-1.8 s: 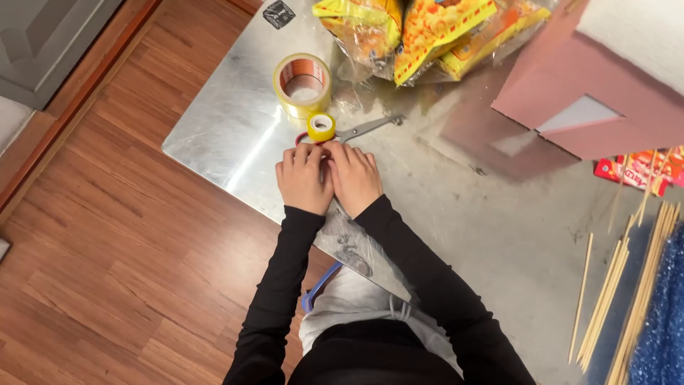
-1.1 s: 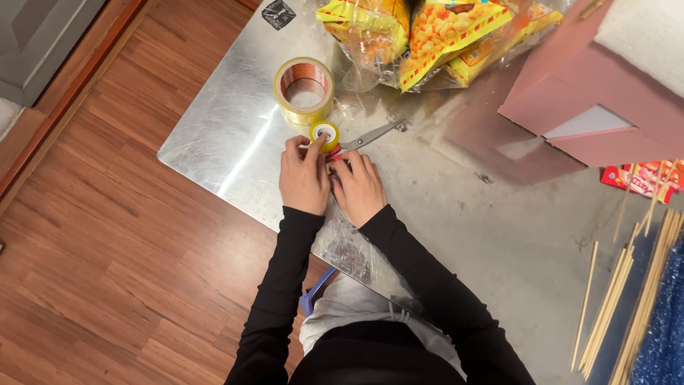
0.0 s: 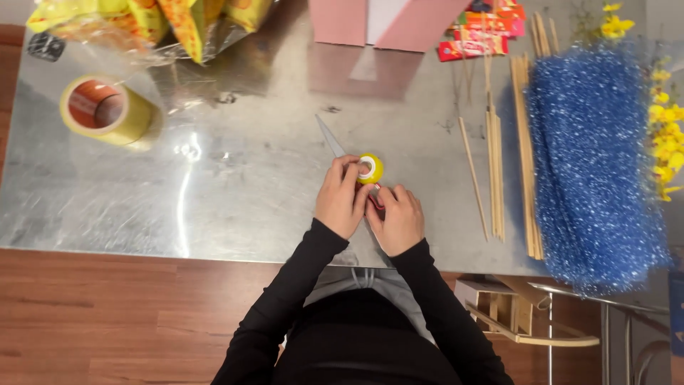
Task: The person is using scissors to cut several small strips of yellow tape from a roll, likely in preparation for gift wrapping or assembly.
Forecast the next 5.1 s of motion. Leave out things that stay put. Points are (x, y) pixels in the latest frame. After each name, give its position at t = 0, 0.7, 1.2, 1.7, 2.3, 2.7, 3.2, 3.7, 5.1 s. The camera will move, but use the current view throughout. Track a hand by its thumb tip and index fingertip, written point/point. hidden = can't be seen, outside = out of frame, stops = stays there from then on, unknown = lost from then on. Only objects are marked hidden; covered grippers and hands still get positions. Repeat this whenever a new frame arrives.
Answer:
small yellow tape roll: (369, 169) (402, 172) (395, 168) (398, 173) (404, 182) (400, 181) (401, 186) (409, 190) (413, 200)
red-handled scissors: (353, 169) (389, 168) stops
left hand: (372, 183)/(365, 176) (393, 177)/(396, 160) (387, 170)/(390, 153) (395, 175)/(393, 154) (404, 187)/(394, 159) (394, 174)/(393, 153) (400, 193)/(395, 179) (411, 202)/(402, 160) (411, 214)/(404, 202)
right hand: (370, 206)/(382, 209) (416, 180)/(423, 148) (400, 184)/(400, 165) (411, 184)/(407, 169) (412, 203)/(412, 186) (406, 202)/(406, 178) (412, 193)/(408, 181) (416, 209)/(417, 190) (417, 217)/(421, 207)

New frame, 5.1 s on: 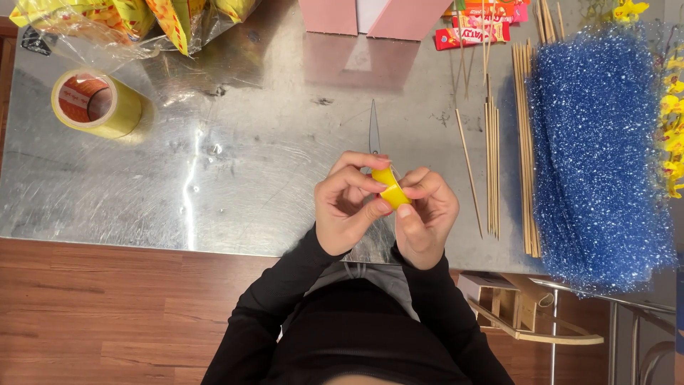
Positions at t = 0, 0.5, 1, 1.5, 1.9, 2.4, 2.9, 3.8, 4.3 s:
small yellow tape roll: (390, 188) (387, 189) (390, 195) (383, 187) (380, 181) (392, 189) (399, 198) (418, 229) (412, 230)
left hand: (391, 203)/(385, 190) (369, 182)/(371, 175) (379, 200)/(397, 168) (358, 173)/(390, 170) (354, 163)/(385, 160) (379, 200)/(404, 169) (379, 203)/(409, 179) (400, 238)/(405, 236) (389, 237)/(401, 240)
right hand: (399, 207)/(405, 197) (390, 211)/(396, 188) (397, 208)/(402, 197) (390, 206)/(394, 188) (387, 200)/(395, 189) (396, 205)/(412, 200) (411, 218)/(418, 198) (423, 243)/(407, 212) (419, 246)/(402, 215)

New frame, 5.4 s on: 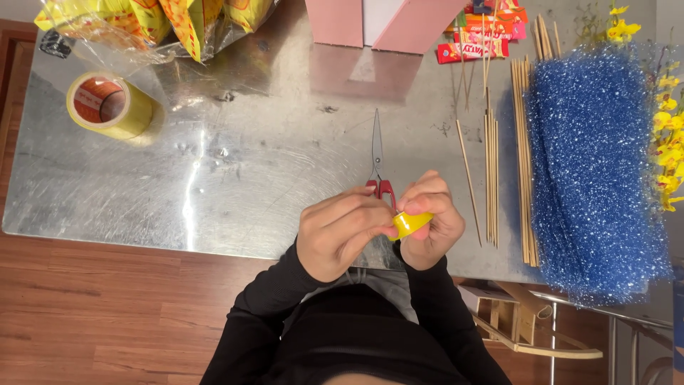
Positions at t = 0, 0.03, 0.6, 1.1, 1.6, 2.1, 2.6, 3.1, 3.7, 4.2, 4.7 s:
small yellow tape roll: (411, 222) (411, 223) (414, 207) (415, 208) (408, 210) (415, 221) (405, 225) (410, 212) (403, 225) stops
left hand: (396, 226)/(400, 222) (396, 226)/(400, 222) (397, 209)/(404, 208) (398, 216)/(405, 214) (394, 209)/(394, 209) (397, 223)/(401, 221) (394, 225)/(385, 222) (400, 224)/(400, 212) (393, 229)/(386, 228) (396, 238)/(394, 223) (393, 228)/(386, 227)
right hand: (420, 233)/(402, 208) (420, 232)/(401, 208) (431, 209)/(410, 194) (432, 209)/(409, 193) (416, 217)/(398, 195) (421, 233)/(405, 207) (415, 232)/(396, 208) (427, 211)/(406, 195) (415, 226)/(395, 206) (420, 221)/(399, 201) (419, 218)/(399, 202)

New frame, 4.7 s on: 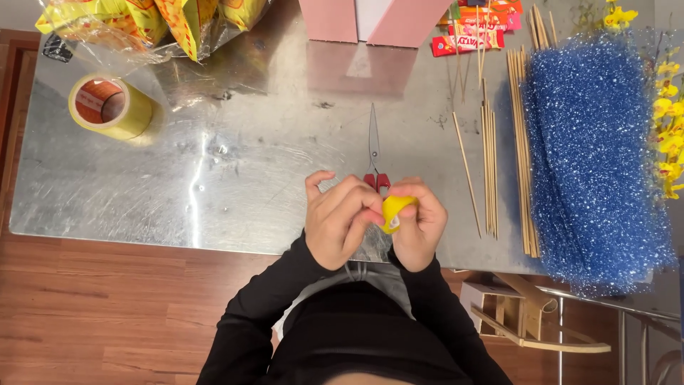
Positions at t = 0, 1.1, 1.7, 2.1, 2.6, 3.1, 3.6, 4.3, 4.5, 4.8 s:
small yellow tape roll: (397, 210) (364, 293) (354, 285) (352, 284) (353, 277) (352, 281) (354, 281) (352, 263) stops
red-handled scissors: (374, 165) (374, 165) (374, 165) (374, 165) (374, 165) (374, 165) (373, 161) (374, 162) (374, 164) (370, 183)
left hand: (386, 216)/(381, 215) (368, 280)/(371, 267) (356, 264)/(358, 260) (355, 263)/(354, 256) (359, 252)/(347, 241) (359, 287)/(354, 264) (359, 278)/(357, 268) (358, 213)/(357, 203) (360, 217)/(365, 189) (357, 252)/(377, 218)
right hand: (414, 206)/(394, 192) (361, 307)/(354, 302) (352, 291)/(350, 300) (349, 290)/(347, 295) (350, 287)/(346, 287) (344, 302)/(340, 288) (360, 211)/(370, 209) (361, 202)/(365, 194) (366, 210)/(369, 198) (369, 232)/(383, 224)

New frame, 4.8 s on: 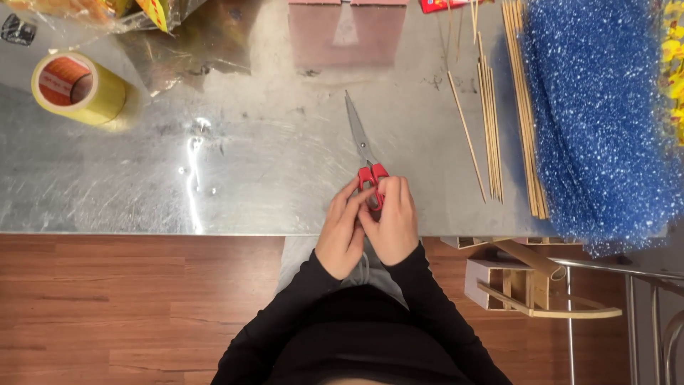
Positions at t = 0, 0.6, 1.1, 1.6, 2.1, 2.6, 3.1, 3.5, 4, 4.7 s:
small yellow tape roll: (353, 241) (353, 241) (353, 241) (349, 261) (351, 261) (349, 261) (347, 264) (339, 269) (350, 277) (332, 275)
red-handled scissors: (366, 156) (370, 265) (388, 285) (408, 276) (406, 265) (396, 261) (394, 256) (390, 273) (355, 270) (344, 265)
left hand: (356, 227)/(375, 189) (378, 286)/(383, 264) (360, 249)/(328, 218) (356, 255)/(358, 246) (350, 255)/(350, 248) (352, 256)/(348, 248) (352, 250)/(351, 245) (342, 259)/(340, 256) (350, 267)/(348, 268) (329, 238)/(328, 238)
right hand: (367, 206)/(382, 195) (393, 299)/(397, 285) (409, 307)/(399, 283) (415, 308)/(415, 278) (414, 301)/(412, 264) (408, 295)/(405, 261) (407, 282)/(401, 258) (399, 309)/(393, 273) (346, 291)/(357, 268) (334, 284)/(348, 264)

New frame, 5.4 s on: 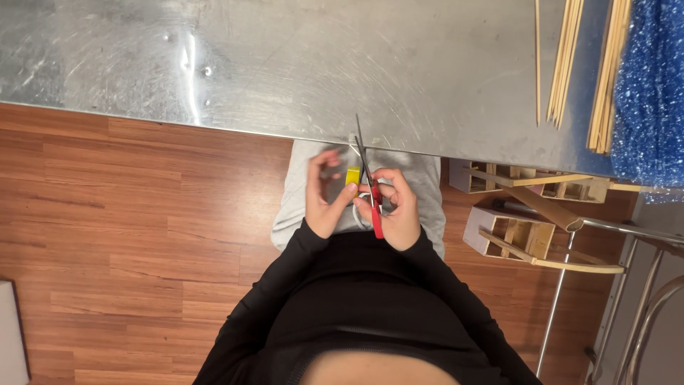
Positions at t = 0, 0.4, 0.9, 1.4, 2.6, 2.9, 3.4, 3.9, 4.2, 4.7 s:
small yellow tape roll: (353, 179) (351, 182) (348, 181) (350, 183) (367, 180) (375, 191) stops
red-handled scissors: (370, 182) (400, 205) (418, 201) (404, 195) (372, 192) (386, 194) (376, 202) (378, 200) (371, 204) (383, 197)
left hand: (357, 183)/(335, 152) (352, 179)/(354, 167) (352, 177)/(351, 166) (356, 180)/(350, 168) (374, 198)/(367, 172) (384, 205)/(370, 182) (368, 187)/(371, 187) (360, 179)/(357, 182) (369, 183)/(362, 182) (368, 183)/(369, 179)
right hand: (351, 202)/(368, 178) (399, 237)/(407, 201) (417, 235)/(426, 205) (407, 230)/(412, 199) (363, 207)/(377, 181) (372, 207)/(389, 184) (365, 212)/(380, 189) (362, 212)/(380, 188) (369, 212)/(378, 189) (368, 210)/(385, 187)

